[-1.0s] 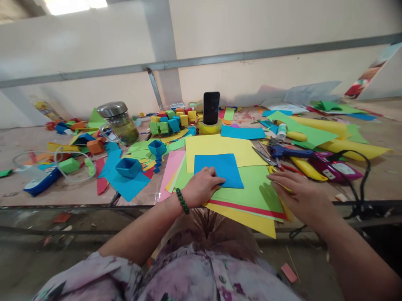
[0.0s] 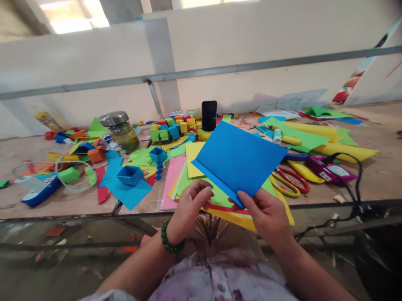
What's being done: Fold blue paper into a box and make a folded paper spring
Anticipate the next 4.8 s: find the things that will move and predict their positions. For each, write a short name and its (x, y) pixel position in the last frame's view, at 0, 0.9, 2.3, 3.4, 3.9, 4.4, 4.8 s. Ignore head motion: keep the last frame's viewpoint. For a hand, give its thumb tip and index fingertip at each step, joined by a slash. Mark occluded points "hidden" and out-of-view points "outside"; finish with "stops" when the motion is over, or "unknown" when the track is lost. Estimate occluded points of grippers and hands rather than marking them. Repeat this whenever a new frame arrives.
blue paper sheet: (239, 161) (236, 163) (231, 165) (235, 168) (234, 174) (232, 172) (226, 173)
left hand: (211, 187)/(212, 191) (226, 198)/(224, 198) (202, 178)/(198, 186) (221, 185)/(220, 203) (212, 179)/(209, 195) (200, 169)/(197, 182) (219, 186)/(191, 137)
right hand: (238, 193)/(237, 197) (237, 202)/(239, 216) (236, 199)/(239, 204) (230, 203)/(234, 218) (224, 209)/(232, 231) (224, 209)/(232, 230) (239, 204)/(244, 220)

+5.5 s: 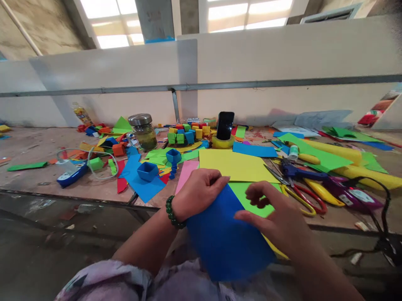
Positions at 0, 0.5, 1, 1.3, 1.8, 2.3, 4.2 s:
blue paper sheet: (227, 236) (219, 216) (236, 191) (250, 160) (243, 175) (221, 157) (219, 154)
scissors with yellow and red handles: (293, 189) (293, 189) (293, 189) (293, 189) (293, 189) (293, 189) (284, 222)
left hand: (231, 178)/(211, 189) (211, 164)/(196, 177) (217, 199)/(213, 189) (220, 176)/(221, 183) (220, 175)/(214, 187) (213, 173)/(208, 182) (221, 175)/(219, 178)

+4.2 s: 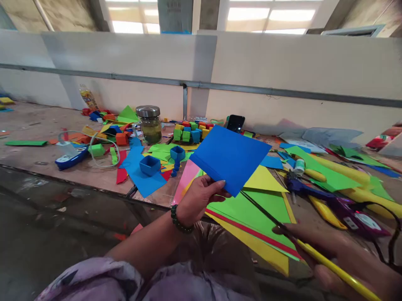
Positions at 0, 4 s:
blue paper sheet: (230, 158) (240, 171)
left hand: (230, 181)/(226, 183) (239, 200)/(233, 198)

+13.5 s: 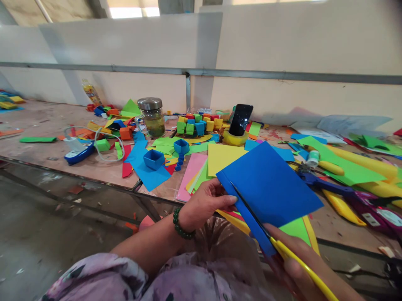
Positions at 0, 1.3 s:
left hand: (242, 199)/(238, 191) (232, 191)/(231, 187)

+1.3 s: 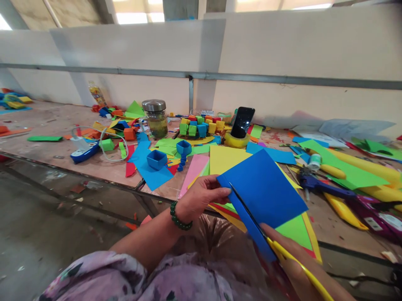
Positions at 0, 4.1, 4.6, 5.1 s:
blue paper sheet: (262, 192) (264, 202) (270, 188) (263, 183)
scissors with yellow and red handles: (272, 244) (270, 242) (268, 227) (266, 214)
left hand: (234, 191)/(232, 188) (246, 202)/(243, 179) (248, 187)/(247, 173) (246, 180)/(244, 166)

